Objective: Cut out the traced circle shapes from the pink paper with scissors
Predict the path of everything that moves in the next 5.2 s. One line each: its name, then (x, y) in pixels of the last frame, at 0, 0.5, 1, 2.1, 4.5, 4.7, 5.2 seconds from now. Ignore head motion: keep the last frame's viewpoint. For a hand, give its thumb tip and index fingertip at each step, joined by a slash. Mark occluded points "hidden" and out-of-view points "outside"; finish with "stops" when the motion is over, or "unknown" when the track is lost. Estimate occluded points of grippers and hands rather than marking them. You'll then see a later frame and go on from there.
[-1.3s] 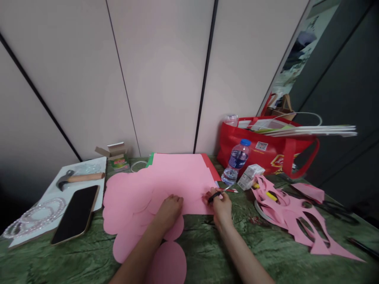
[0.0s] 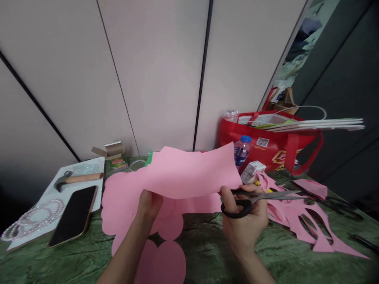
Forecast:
black-handled scissors: (252, 200) (230, 199) (211, 203) (196, 210) (206, 201) (208, 200) (211, 200)
pink paper sheet with traced circles: (187, 174) (179, 179) (163, 175) (138, 190) (166, 198) stops
left hand: (159, 178)/(164, 170) (178, 185)/(186, 180) (158, 178)/(155, 167) (169, 189)/(165, 189) (188, 202)/(191, 201) unknown
right hand: (224, 188)/(241, 191) (211, 194)/(222, 191) (197, 200)/(201, 197) (182, 213)/(185, 214) (195, 201)/(198, 199) (196, 200)/(199, 198) (198, 198)/(200, 194)

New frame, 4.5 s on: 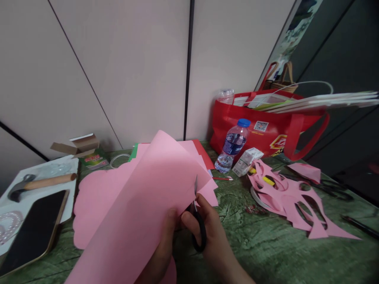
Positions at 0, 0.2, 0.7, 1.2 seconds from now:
right hand: (180, 213)/(185, 207) (181, 212)/(187, 205) (185, 209)/(188, 199) (185, 208)/(188, 205)

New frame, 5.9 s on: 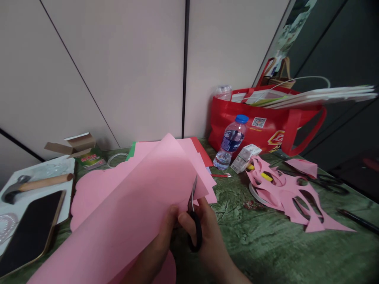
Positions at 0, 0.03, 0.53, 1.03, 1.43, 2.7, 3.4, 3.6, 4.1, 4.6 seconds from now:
pink paper sheet with traced circles: (133, 211) (133, 211) (133, 211) (130, 211) (129, 210) (126, 208) (119, 206) (121, 206) (120, 203) (119, 204)
left hand: (173, 205)/(187, 202) (174, 205)/(188, 202) (173, 202)/(187, 204) (172, 199)/(186, 215) (173, 198)/(182, 215) (171, 198)/(179, 224) (170, 198)/(166, 209) (168, 199)/(164, 199) (169, 199)/(163, 198) (164, 199)/(157, 201)
right hand: (176, 217)/(186, 183) (176, 217)/(186, 183) (175, 218)/(184, 186) (179, 214)/(183, 197) (178, 214)/(181, 198) (179, 213)/(185, 208) (176, 215)/(182, 204) (175, 217)/(187, 191) stops

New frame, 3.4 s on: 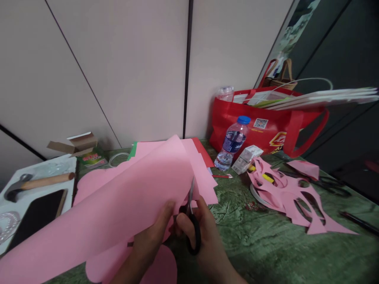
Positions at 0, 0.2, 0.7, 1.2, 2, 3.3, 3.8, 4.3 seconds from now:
pink paper sheet with traced circles: (121, 205) (123, 206) (122, 203) (120, 203) (121, 199) (122, 196) stops
left hand: (172, 198)/(168, 209) (169, 199)/(165, 199) (171, 199)/(165, 198) (166, 199)/(159, 201) (168, 196)/(162, 197) (168, 198)/(158, 191) stops
right hand: (178, 215)/(184, 204) (177, 217)/(189, 192) (178, 216)/(189, 194) (180, 212)/(187, 194) (176, 214)/(183, 199) (179, 213)/(188, 193) (176, 217)/(190, 191) (174, 220)/(190, 189)

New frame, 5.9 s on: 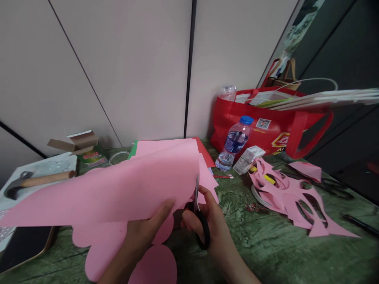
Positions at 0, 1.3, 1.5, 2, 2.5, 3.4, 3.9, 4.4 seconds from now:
black-handled scissors: (197, 208) (191, 215) stops
pink paper sheet with traced circles: (124, 189) (142, 186) (151, 185) (158, 178) (158, 176) stops
left hand: (170, 197)/(159, 190) (170, 194)/(165, 193) (170, 195)/(162, 186) (169, 194)/(159, 184) (169, 193)/(157, 184) (164, 194)/(158, 186) stops
right hand: (180, 208)/(189, 189) (180, 212)/(184, 196) (175, 215)/(185, 194) (174, 219)/(188, 191) (175, 219)/(188, 191) (177, 215)/(187, 192) stops

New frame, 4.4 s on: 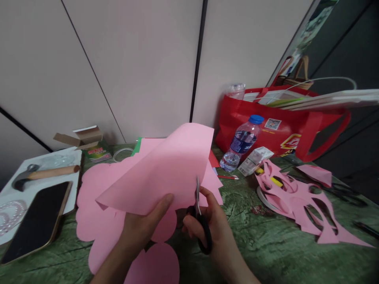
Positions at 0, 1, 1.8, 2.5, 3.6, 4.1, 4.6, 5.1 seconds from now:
black-handled scissors: (198, 213) (200, 211) (199, 212) (198, 213) (191, 217) (192, 217) stops
right hand: (180, 214)/(193, 189) (182, 213)/(195, 185) (181, 214)/(194, 187) (182, 218)/(193, 188) (174, 214)/(185, 194) (176, 215)/(188, 194) stops

